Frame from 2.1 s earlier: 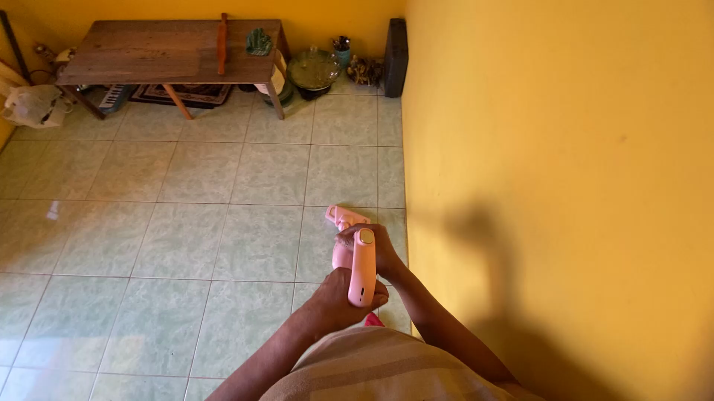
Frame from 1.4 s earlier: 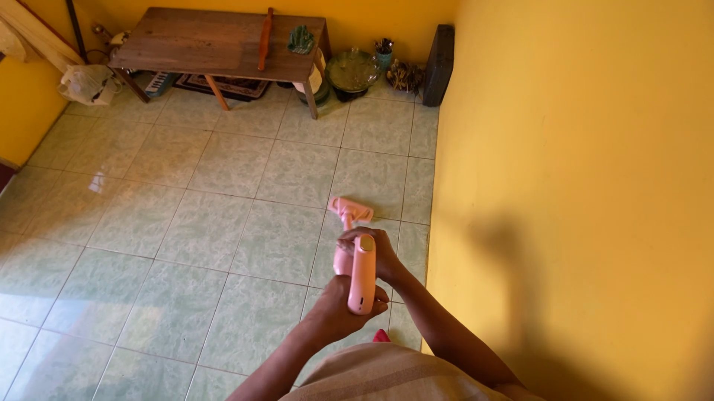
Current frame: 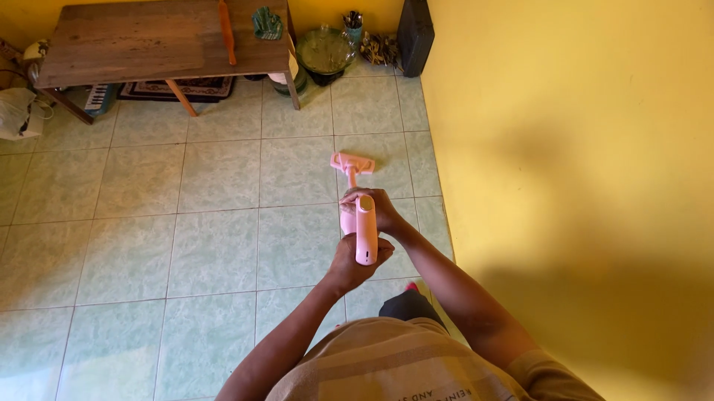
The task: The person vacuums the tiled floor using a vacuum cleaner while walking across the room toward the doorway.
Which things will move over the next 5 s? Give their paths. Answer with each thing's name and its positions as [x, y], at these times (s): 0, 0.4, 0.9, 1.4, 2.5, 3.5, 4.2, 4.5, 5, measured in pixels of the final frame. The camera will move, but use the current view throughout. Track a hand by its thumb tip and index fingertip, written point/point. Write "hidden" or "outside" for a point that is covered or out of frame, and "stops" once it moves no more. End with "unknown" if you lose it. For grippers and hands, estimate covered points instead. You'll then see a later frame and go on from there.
pink stick vacuum cleaner: [363, 214] [369, 172] [396, 127] [390, 102] [335, 46] [359, 46] [383, 9] outside outside
left hand: [388, 253]/[388, 250] [392, 200]/[393, 195] [423, 156]/[421, 151] [416, 126]/[415, 123] [347, 63]/[347, 63] [365, 69]/[366, 63] [396, 22]/[397, 20] [407, 4]/[405, 5] [429, 9]/[428, 6]
right hand: [343, 207]/[342, 203] [349, 168]/[352, 166] [375, 129]/[376, 128] [372, 104]/[374, 103] [323, 53]/[325, 55] [346, 53]/[350, 54] [368, 17]/[370, 19] [379, 15]/[380, 18] [396, 5]/[397, 6]

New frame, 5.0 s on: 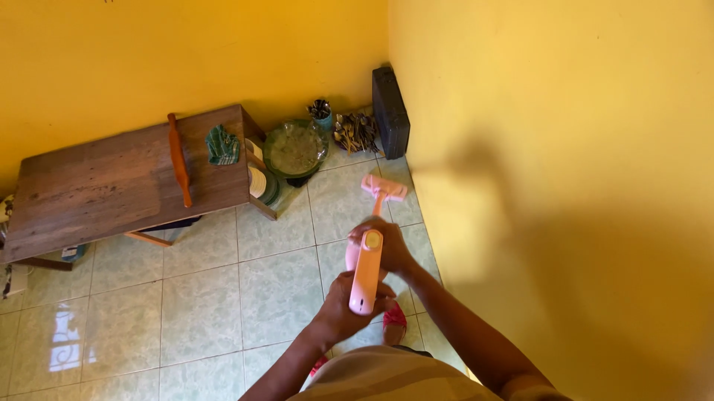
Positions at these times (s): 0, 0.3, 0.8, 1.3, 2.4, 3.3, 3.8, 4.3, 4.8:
pink stick vacuum cleaner: [370, 247] [344, 286] [258, 382] [193, 382] [93, 374] [17, 388] outside outside outside
left hand: [391, 304]/[390, 296] [369, 344]/[367, 342] outside outside outside outside outside outside outside
right hand: [352, 241]/[354, 235] [328, 276]/[332, 270] [245, 357]/[248, 350] [184, 373]/[184, 364] [94, 371]/[93, 365] [25, 371]/[34, 360] outside outside outside

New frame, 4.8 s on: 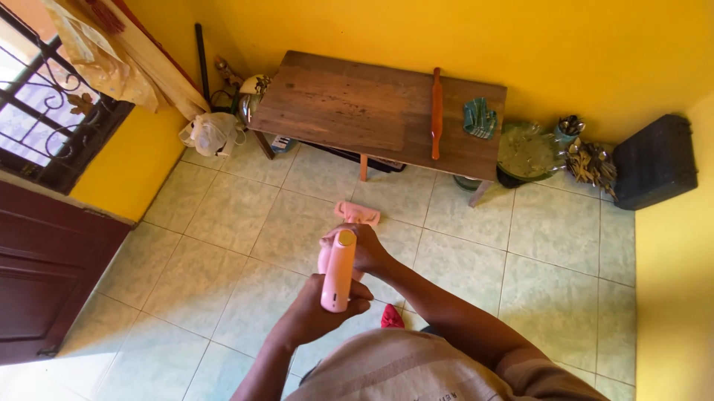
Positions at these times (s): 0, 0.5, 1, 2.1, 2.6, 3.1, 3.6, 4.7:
pink stick vacuum cleaner: [344, 252] [315, 269] [261, 354] outside outside outside outside outside
left hand: [365, 307]/[365, 300] [326, 327]/[327, 321] outside outside outside outside outside outside
right hand: [326, 246]/[328, 243] [302, 258]/[306, 254] [254, 333]/[262, 327] outside outside outside outside outside

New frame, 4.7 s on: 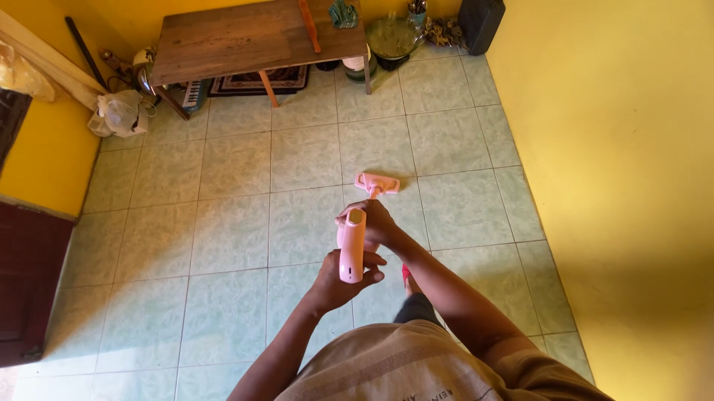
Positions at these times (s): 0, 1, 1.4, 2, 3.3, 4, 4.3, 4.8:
pink stick vacuum cleaner: [355, 227] [386, 92] [398, 100] [400, 187] [456, 360] outside outside [421, 395]
left hand: [377, 275]/[377, 264] [410, 116]/[409, 112] [422, 124]/[418, 114] [428, 223]/[428, 215] outside outside outside outside
right hand: [339, 224]/[343, 223] [369, 102]/[370, 102] [378, 108]/[379, 107] [379, 188]/[380, 186] [421, 334]/[421, 330] outside outside [390, 381]/[391, 375]

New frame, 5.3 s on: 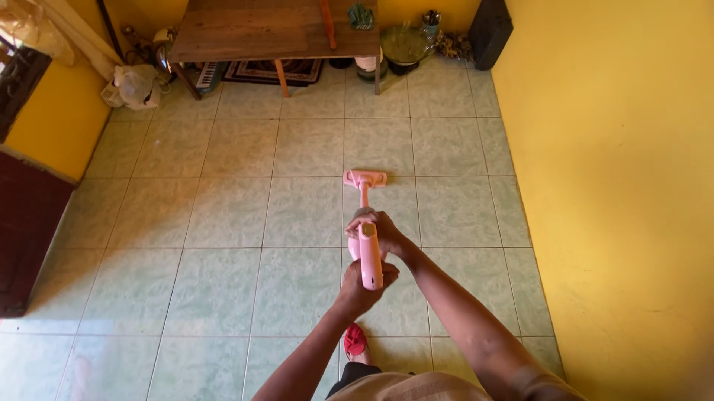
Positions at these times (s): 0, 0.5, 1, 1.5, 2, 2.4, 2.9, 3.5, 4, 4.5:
pink stick vacuum cleaner: [367, 234] [378, 299] outside outside outside outside outside outside outside outside
left hand: [394, 276]/[394, 273] [417, 362]/[414, 350] outside outside outside outside outside outside outside outside
right hand: [346, 233]/[351, 230] [352, 286]/[354, 282] outside/[420, 396] outside outside outside outside outside outside outside

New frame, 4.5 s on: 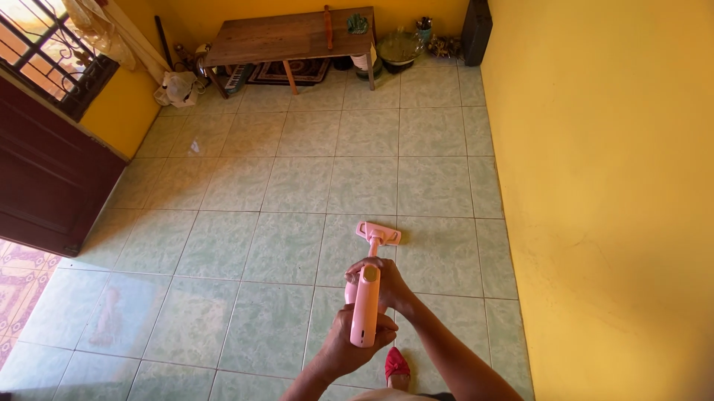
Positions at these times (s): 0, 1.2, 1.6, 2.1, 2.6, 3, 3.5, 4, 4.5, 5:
pink stick vacuum cleaner: [368, 283] outside outside outside outside outside outside outside outside outside
left hand: [390, 336]/[389, 329] outside outside outside outside outside outside outside outside outside
right hand: [351, 279]/[353, 275] outside outside outside outside outside outside outside outside outside

